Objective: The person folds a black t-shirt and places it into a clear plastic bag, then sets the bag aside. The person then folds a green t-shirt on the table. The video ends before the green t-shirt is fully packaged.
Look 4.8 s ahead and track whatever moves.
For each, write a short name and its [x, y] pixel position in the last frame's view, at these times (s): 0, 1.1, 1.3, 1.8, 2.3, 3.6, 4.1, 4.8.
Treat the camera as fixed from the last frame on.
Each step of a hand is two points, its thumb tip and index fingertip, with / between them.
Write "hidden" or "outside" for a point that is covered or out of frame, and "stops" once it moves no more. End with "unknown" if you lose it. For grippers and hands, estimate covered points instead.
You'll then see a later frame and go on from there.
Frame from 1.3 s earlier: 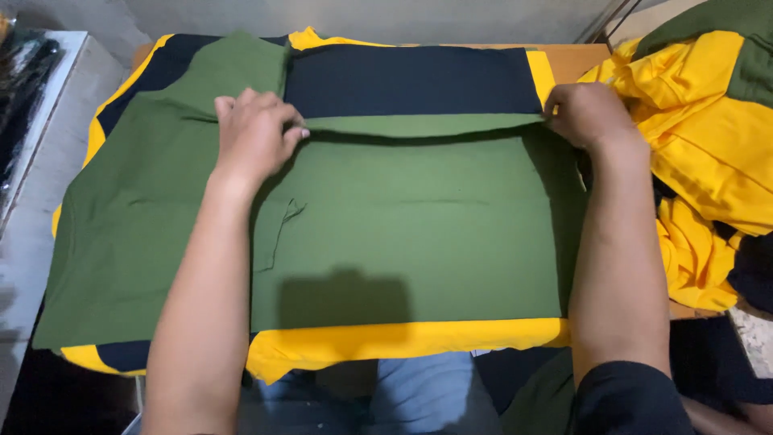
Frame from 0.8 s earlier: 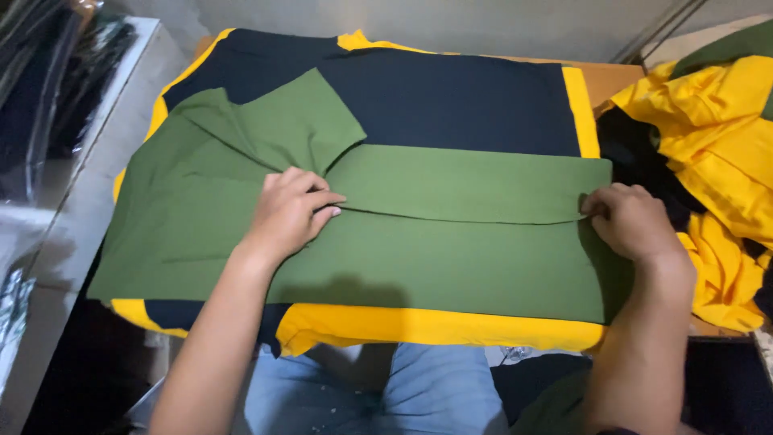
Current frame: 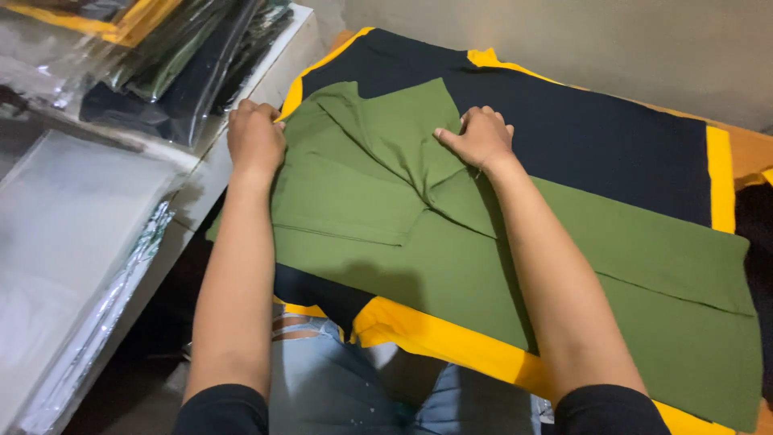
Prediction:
green t-shirt: [453, 248] [455, 236] [455, 238] [465, 244] [472, 246] [449, 241] [454, 247] [459, 257]
left hand: [281, 126]/[276, 119] [272, 121]/[278, 118] [268, 124]/[275, 117] [267, 128]/[278, 118] [261, 127]/[272, 117] [412, 233]/[409, 234] [403, 246]/[399, 252] [509, 235]/[511, 204]
right hand: [438, 132]/[463, 131] [491, 47]/[491, 26] [487, 52]/[479, 36] [374, 294]/[349, 278] [376, 294]/[351, 274] [753, 309]/[736, 275] [745, 342]/[729, 309] [645, 256]/[666, 221]

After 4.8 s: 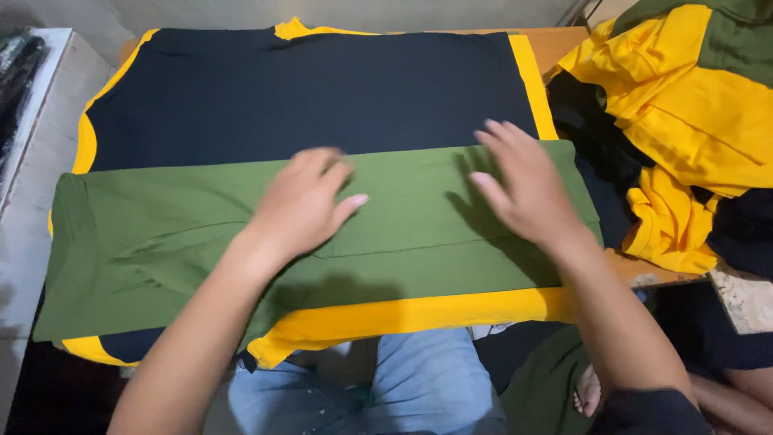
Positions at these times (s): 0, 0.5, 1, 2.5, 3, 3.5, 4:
green t-shirt: [320, 242] [319, 235] [322, 235] [337, 234] [336, 242] [316, 236] [321, 236]
left hand: [358, 201]/[350, 171] [403, 207]/[389, 160] [427, 217]/[423, 169] [348, 295]/[338, 281] [75, 185]/[72, 166] [39, 192]/[59, 180] [44, 190]/[63, 179]
right hand: [474, 173]/[478, 135] [455, 178]/[468, 140] [489, 181]/[501, 140] [429, 193]/[436, 151] [221, 238]/[198, 201] [225, 332]/[207, 335] [220, 368]/[178, 333]

